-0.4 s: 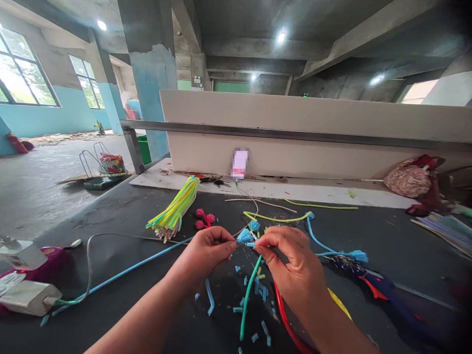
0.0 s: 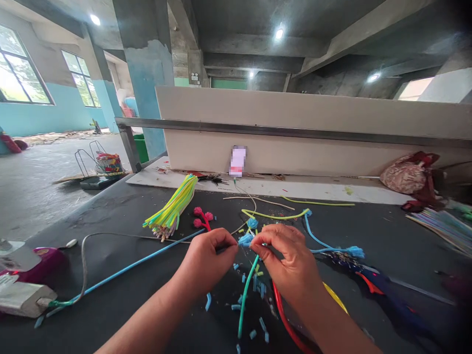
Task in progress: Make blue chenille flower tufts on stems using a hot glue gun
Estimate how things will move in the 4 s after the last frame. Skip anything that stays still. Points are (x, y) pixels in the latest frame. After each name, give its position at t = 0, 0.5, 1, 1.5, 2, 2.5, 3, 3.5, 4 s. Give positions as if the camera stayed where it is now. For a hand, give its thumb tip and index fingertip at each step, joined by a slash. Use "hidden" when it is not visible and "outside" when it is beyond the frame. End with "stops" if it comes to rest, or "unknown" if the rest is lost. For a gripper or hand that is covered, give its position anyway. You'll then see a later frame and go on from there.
blue chenille flower tuft with stem: (245, 240) (246, 242) (245, 243) (243, 240) (247, 242) (246, 243) (245, 235) (230, 223) (230, 217)
left hand: (235, 250)/(237, 255) (237, 252)/(238, 257) (239, 248)/(236, 255) (235, 245)/(232, 253) (239, 249)/(235, 256) (238, 248)/(236, 254) (243, 239)/(234, 245) (225, 231)/(217, 238) (221, 227)/(221, 237)
right hand: (254, 242)/(255, 247) (256, 242)/(257, 249) (255, 244)/(254, 251) (265, 239)/(258, 224) (255, 248)/(252, 242) (255, 248)/(253, 243) (271, 230)/(265, 225) (267, 237)/(262, 229) (260, 243)/(254, 238)

